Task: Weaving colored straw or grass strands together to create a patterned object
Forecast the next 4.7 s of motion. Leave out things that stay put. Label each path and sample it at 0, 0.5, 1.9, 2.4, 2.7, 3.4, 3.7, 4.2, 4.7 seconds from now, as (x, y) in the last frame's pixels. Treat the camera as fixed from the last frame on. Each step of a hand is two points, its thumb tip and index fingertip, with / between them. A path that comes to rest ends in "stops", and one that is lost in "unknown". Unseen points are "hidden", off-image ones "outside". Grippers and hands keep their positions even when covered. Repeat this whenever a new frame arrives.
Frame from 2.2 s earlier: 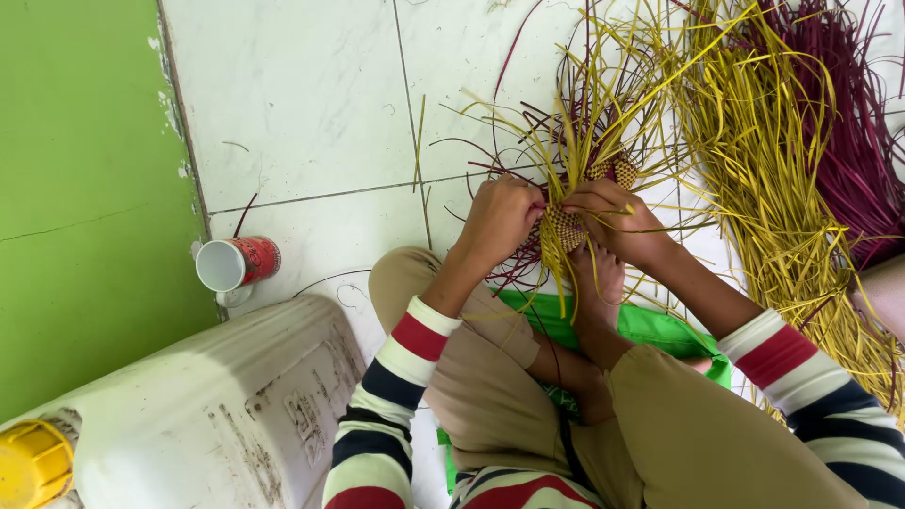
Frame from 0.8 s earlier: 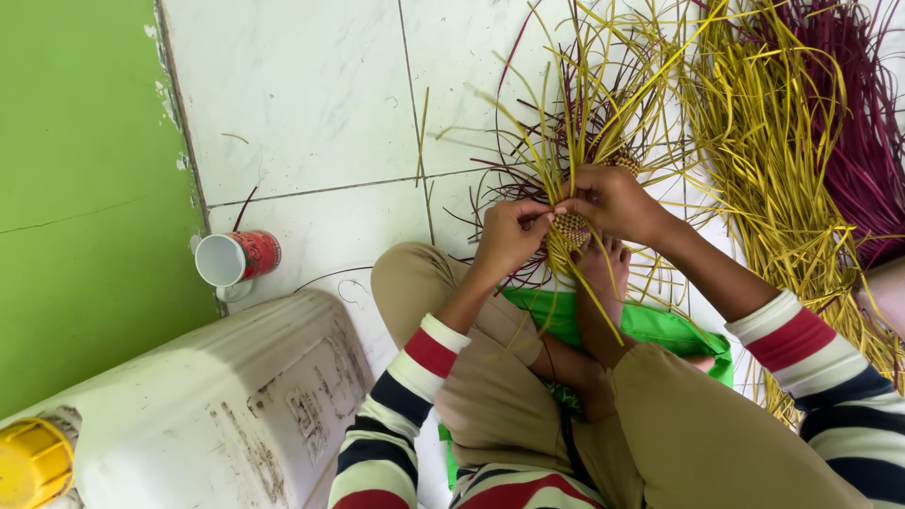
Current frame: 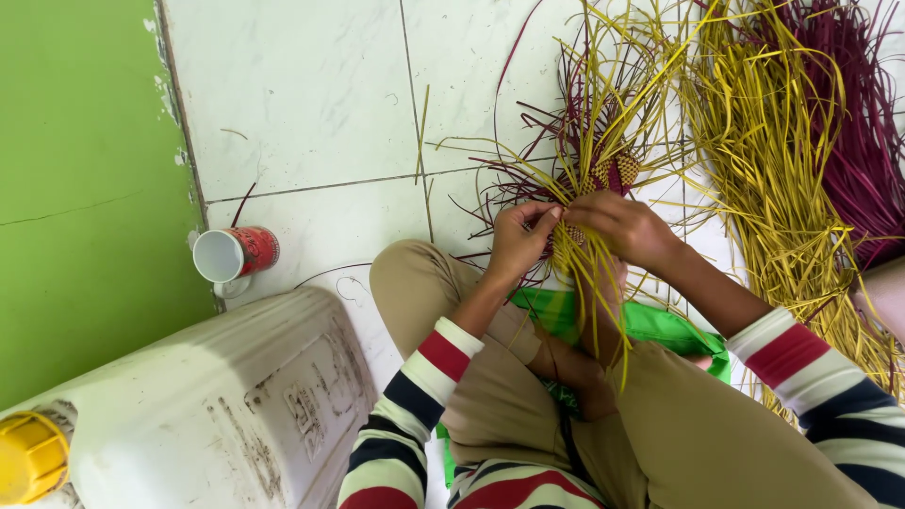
left hand: (559, 210)/(562, 209) (563, 202)/(562, 200) (576, 200)/(576, 198) (574, 202)/(574, 201) (573, 200)/(573, 199) (572, 192)/(569, 200) (565, 189)/(564, 205) (581, 199)/(577, 197) (583, 194)/(575, 194)
right hand: (575, 224)/(570, 216) (583, 228)/(573, 223) (582, 193)/(590, 188) (582, 200)/(587, 188) (589, 216)/(586, 215) (578, 189)/(579, 181) (577, 210)/(576, 201) (603, 188)/(604, 182) (588, 180)/(593, 182)

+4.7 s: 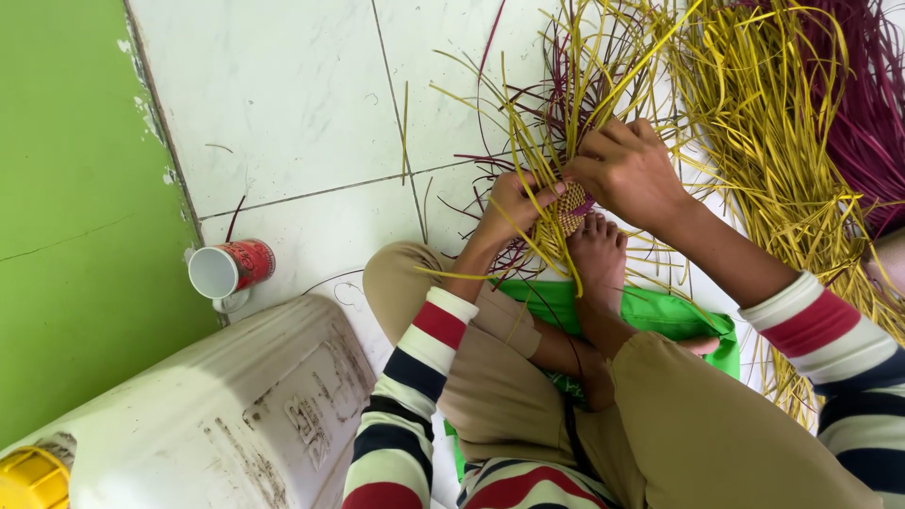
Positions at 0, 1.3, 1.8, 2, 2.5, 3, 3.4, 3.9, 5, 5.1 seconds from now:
left hand: (568, 185)/(561, 185) (574, 187)/(567, 181) (568, 188)/(553, 183) (574, 196)/(555, 191) (564, 193)/(561, 186) (581, 207)/(564, 199) (531, 194)/(527, 192) (539, 197)/(540, 196) (554, 196)/(556, 189) (556, 195)/(555, 190)
right hand: (570, 171)/(575, 173) (591, 194)/(566, 190) (582, 223)/(568, 220) (574, 194)/(566, 182) (582, 211)/(574, 201) (531, 208)/(505, 186) (565, 217)/(562, 189) (540, 188)/(556, 185) (559, 187)/(571, 182) (556, 192)/(563, 185)

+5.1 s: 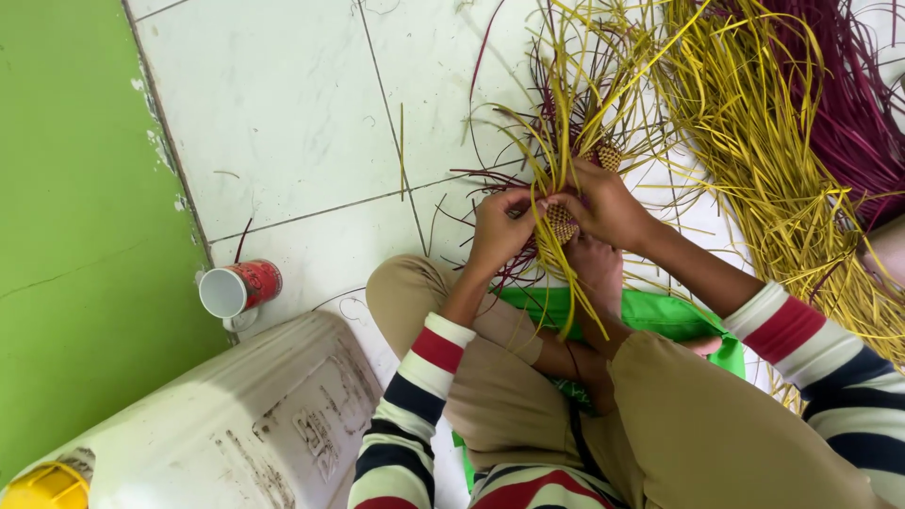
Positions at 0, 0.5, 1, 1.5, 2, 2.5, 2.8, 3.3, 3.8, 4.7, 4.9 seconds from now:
right hand: (547, 198)/(554, 192) (548, 185)/(550, 183) (541, 210)/(548, 200) (552, 180)/(544, 180) (559, 225)/(549, 213) (550, 203)/(552, 188) (548, 190)/(548, 184) (565, 211)/(564, 216) (552, 190)/(552, 182) (558, 177)/(554, 177) (550, 190)/(549, 182)

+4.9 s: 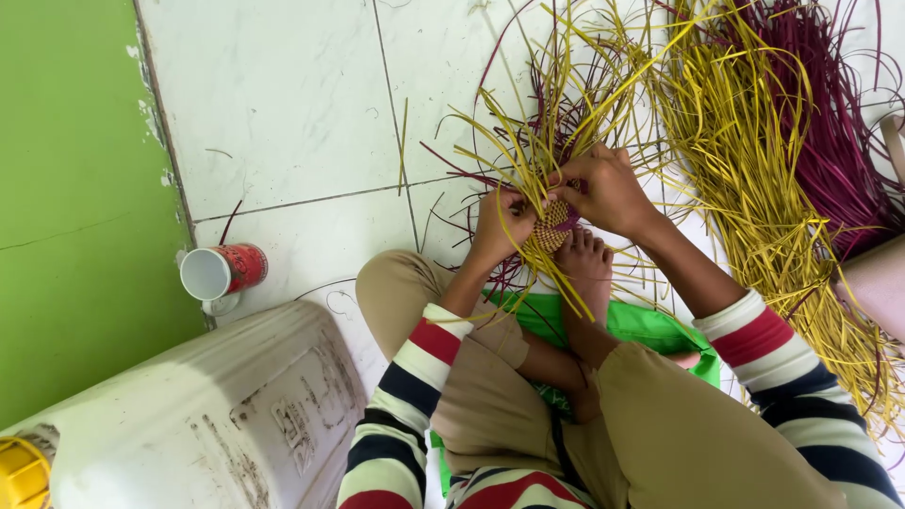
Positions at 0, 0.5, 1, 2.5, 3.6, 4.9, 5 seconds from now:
yellow and maroon woven straw piece: (564, 195) (564, 204) (572, 211) (605, 183) (602, 214) (575, 208) (577, 209)
left hand: (545, 199)/(545, 207) (561, 203)/(554, 203) (590, 216)/(578, 214) (554, 201)/(548, 242) (579, 260)/(584, 248) (562, 224)/(556, 213) (551, 221)/(552, 222)
right hand: (553, 195)/(553, 187) (533, 249)/(558, 198) (681, 313)/(581, 256) (642, 259)/(648, 236) (624, 249)/(640, 244) (573, 231)/(567, 223) (567, 246)/(553, 240)

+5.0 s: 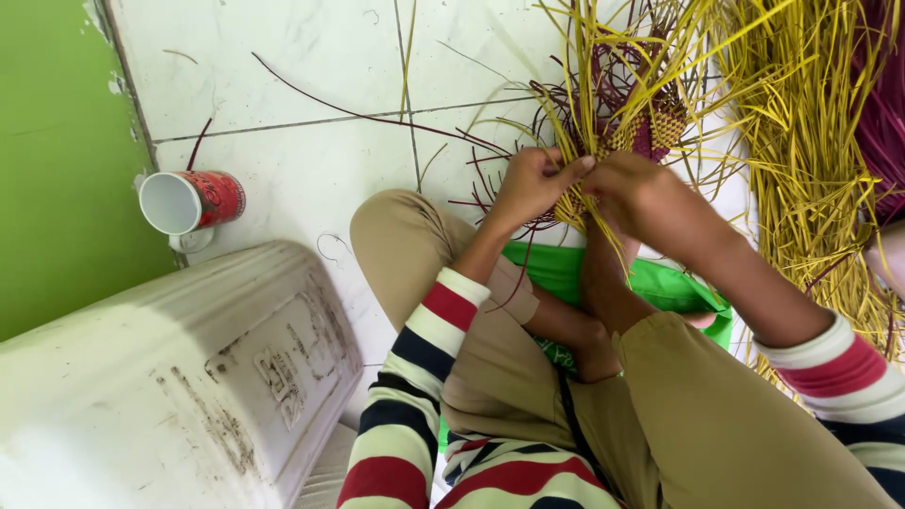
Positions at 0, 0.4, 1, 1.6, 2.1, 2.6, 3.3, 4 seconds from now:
left hand: (578, 167)/(578, 169) (562, 190)/(554, 180) (560, 177)/(564, 171) (569, 182)/(567, 175) (571, 171)/(570, 171) (576, 175)/(570, 178) (590, 169)/(584, 172) (589, 170)/(583, 167)
right hand: (600, 196)/(587, 189) (602, 168)/(596, 167) (564, 161)/(569, 160) (571, 158)/(568, 161) (593, 192)/(581, 185) (585, 176)/(588, 156) (605, 152)/(606, 158) (605, 167)/(604, 159)

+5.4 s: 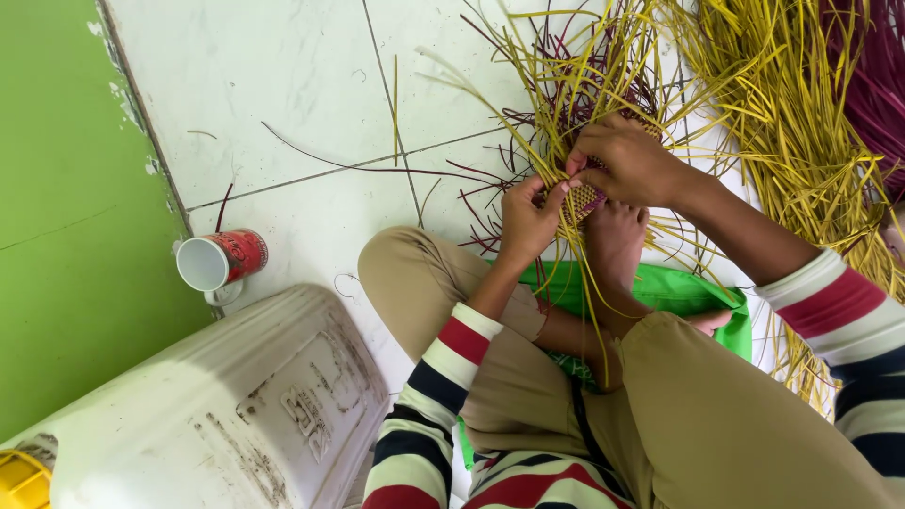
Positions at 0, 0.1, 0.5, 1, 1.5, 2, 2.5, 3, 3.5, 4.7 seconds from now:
left hand: (561, 185)/(563, 186) (563, 181)/(566, 184) (570, 182)/(567, 187) (575, 196)/(566, 183) (580, 189)/(564, 186) (576, 191)/(567, 177) (550, 198)/(542, 198) (541, 195)/(539, 198) (544, 195)/(547, 191) (550, 191)/(552, 188)
right hand: (569, 182)/(575, 172) (568, 178)/(575, 170) (585, 202)/(587, 198) (563, 206)/(570, 194) (580, 176)/(572, 171) (593, 201)/(585, 192) (584, 159)/(573, 155) (555, 201)/(546, 191) (548, 186)/(552, 181) (554, 186)/(555, 181)

